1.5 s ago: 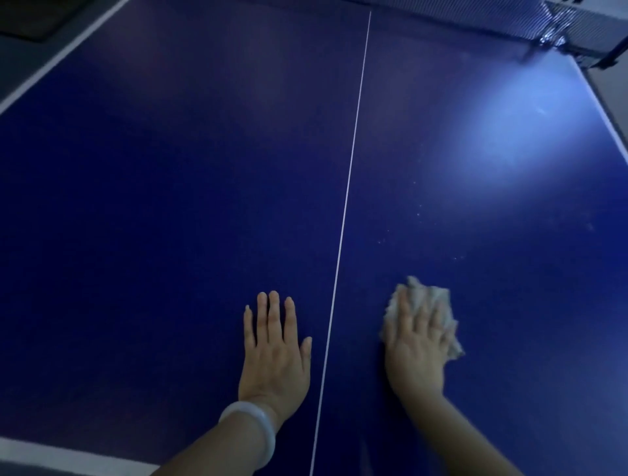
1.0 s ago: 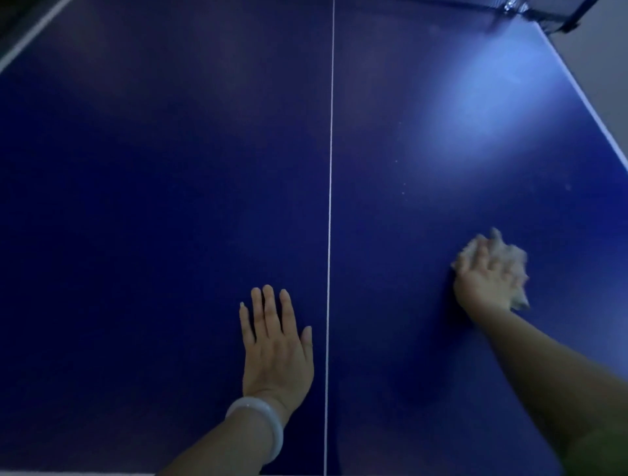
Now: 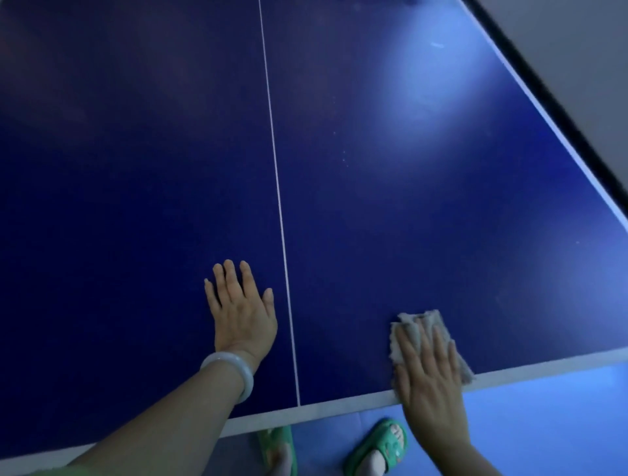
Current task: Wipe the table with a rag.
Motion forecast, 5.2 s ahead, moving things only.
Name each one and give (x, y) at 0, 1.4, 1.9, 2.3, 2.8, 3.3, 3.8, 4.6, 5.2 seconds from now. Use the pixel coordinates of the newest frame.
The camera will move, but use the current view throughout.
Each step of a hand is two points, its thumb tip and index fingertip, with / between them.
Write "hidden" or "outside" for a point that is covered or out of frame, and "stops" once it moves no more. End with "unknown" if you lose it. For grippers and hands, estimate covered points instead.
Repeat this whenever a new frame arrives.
light grey rag: (427, 348) (558, 301) (551, 273) (518, 220) (499, 304) (541, 333) (589, 328) outside outside
left hand: (266, 292)/(240, 268) (398, 298)/(360, 277) (402, 294)/(360, 276) (399, 296)/(361, 276) (399, 298)/(360, 277) (402, 297)/(362, 273) (525, 287)/(485, 262) (518, 292)/(477, 270) (526, 285)/(481, 266)
right hand: (403, 363)/(403, 332) (532, 303)/(537, 277) (526, 268)/(538, 244) (498, 225)/(503, 198) (483, 330)/(471, 295) (522, 352)/(515, 316) (569, 348)/(560, 312) (627, 309)/(617, 279) (626, 272)/(627, 246)

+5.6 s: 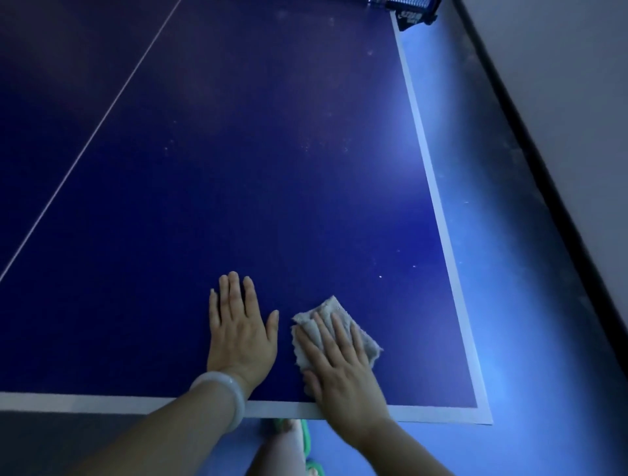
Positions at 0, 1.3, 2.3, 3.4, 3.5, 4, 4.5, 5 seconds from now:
light grey rag: (333, 339) (427, 260) (364, 324) (228, 268) (271, 285) (388, 346) (437, 319) (402, 284)
left hand: (274, 307)/(243, 280) (273, 309)/(241, 285) (257, 313)/(247, 278) (133, 287)/(115, 267) (131, 288)/(116, 268) (307, 308)/(275, 278) (313, 308)/(279, 288) (311, 308)/(277, 291)
right hand: (309, 368)/(304, 326) (408, 259)/(416, 234) (336, 334)/(347, 303) (205, 288)/(205, 252) (247, 297)/(253, 262) (363, 361)/(363, 332) (428, 352)/(411, 318) (401, 315)/(379, 288)

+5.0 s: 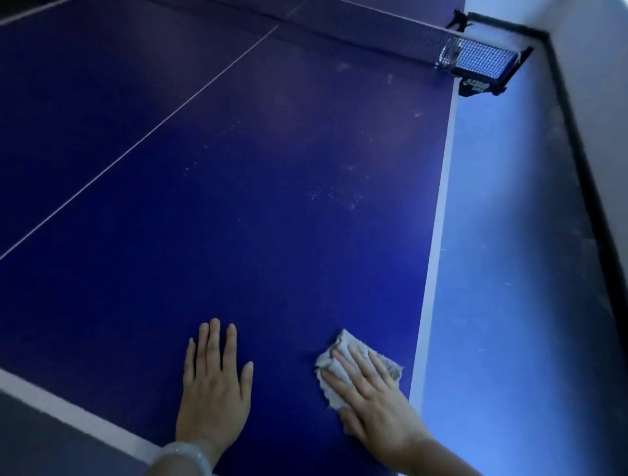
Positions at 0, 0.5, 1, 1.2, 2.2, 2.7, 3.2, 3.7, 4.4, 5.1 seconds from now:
light grey rag: (355, 369) (352, 342) (405, 271) (395, 291) (356, 286) (349, 245) (352, 220) (322, 197) (305, 207) (262, 222)
left hand: (247, 364)/(225, 333) (247, 357)/(225, 332) (298, 307)/(254, 315) (297, 307)/(253, 316) (296, 306)/(254, 314) (297, 306)/(256, 316) (295, 306)/(256, 316) (296, 309)/(258, 324) (224, 258)/(188, 273) (224, 261)/(190, 275)
right hand: (343, 404)/(328, 365) (341, 377)/(325, 341) (392, 287)/(384, 261) (400, 318)/(375, 294) (355, 315)/(332, 287) (337, 265)/(327, 234) (338, 234)/(337, 203) (313, 209)/(300, 189) (295, 227)/(279, 202) (262, 251)/(237, 226)

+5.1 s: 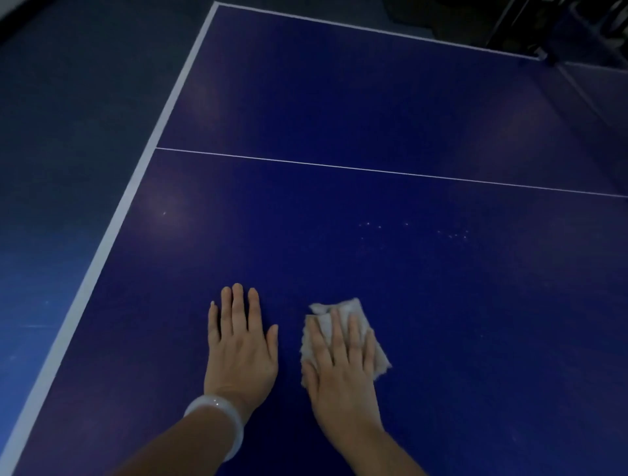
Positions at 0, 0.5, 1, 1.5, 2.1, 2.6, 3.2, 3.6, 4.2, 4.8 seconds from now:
light grey rag: (341, 343) (404, 392) outside outside outside outside outside outside outside outside
left hand: (271, 325)/(248, 296) (272, 325)/(248, 294) (266, 326)/(248, 293) (418, 433)/(384, 378) (415, 435)/(382, 382) (413, 434)/(382, 382) (417, 433)/(384, 379) (419, 433)/(385, 379) (418, 430)/(384, 380) (413, 434)/(383, 382)
right hand: (307, 362)/(320, 316) (366, 393)/(402, 354) outside/(506, 468) outside/(507, 468) outside outside outside outside outside outside

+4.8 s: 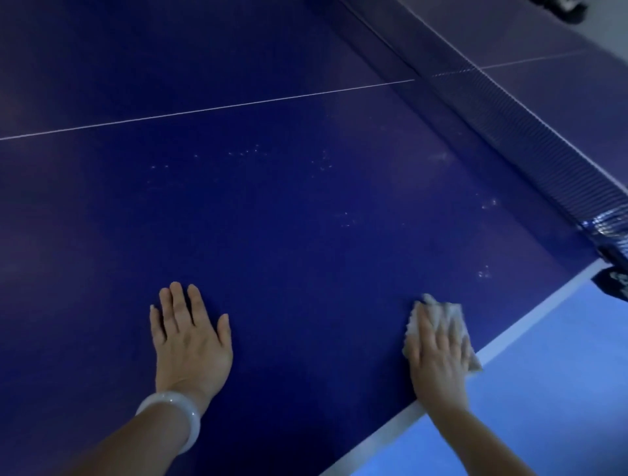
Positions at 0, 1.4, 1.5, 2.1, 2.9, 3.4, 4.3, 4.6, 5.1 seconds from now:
light grey rag: (441, 334) (462, 330) (510, 324) (500, 313) (540, 271) (530, 246) (584, 253) (566, 232) (539, 205)
left hand: (221, 319)/(187, 292) (342, 301)/(303, 281) (342, 301)/(303, 280) (341, 300)/(304, 284) (436, 278)/(405, 259) (434, 276)/(407, 257) (481, 244)/(447, 233) (488, 250)/(452, 238) (489, 249)/(453, 236)
right hand: (418, 337)/(425, 305) (443, 344)/(438, 312) (488, 325)/(492, 298) (481, 316)/(480, 290) (513, 266)/(527, 248) (507, 243)/(512, 224) (574, 261)/(559, 238) (550, 240)/(550, 212) (523, 210)/(529, 182)

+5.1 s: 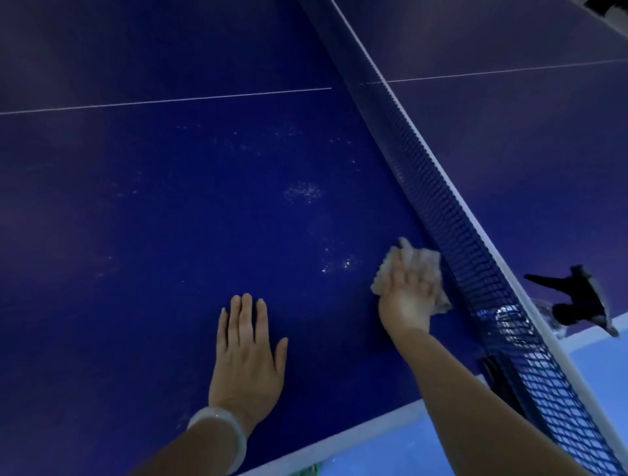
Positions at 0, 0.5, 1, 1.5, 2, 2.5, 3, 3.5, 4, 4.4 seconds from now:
light grey rag: (411, 278) (399, 242) (407, 246) (399, 291) (328, 295) (301, 275) (217, 273) (273, 315) (342, 347) (327, 338)
left hand: (282, 338)/(255, 307) (281, 336)/(254, 309) (281, 337)/(254, 310) (281, 339)/(256, 309) (128, 364)/(101, 342) (97, 382)/(75, 353) (99, 380)/(77, 351) (97, 383)/(78, 355) (98, 387)/(80, 360) (103, 386)/(84, 359)
right hand: (391, 280)/(402, 243) (378, 252)/(390, 208) (386, 247)/(395, 215) (375, 288)/(387, 257) (304, 300)/(310, 265) (277, 277)/(289, 244) (190, 281)/(195, 244) (257, 330)/(251, 279) (319, 340)/(329, 304) (309, 342)/(315, 305)

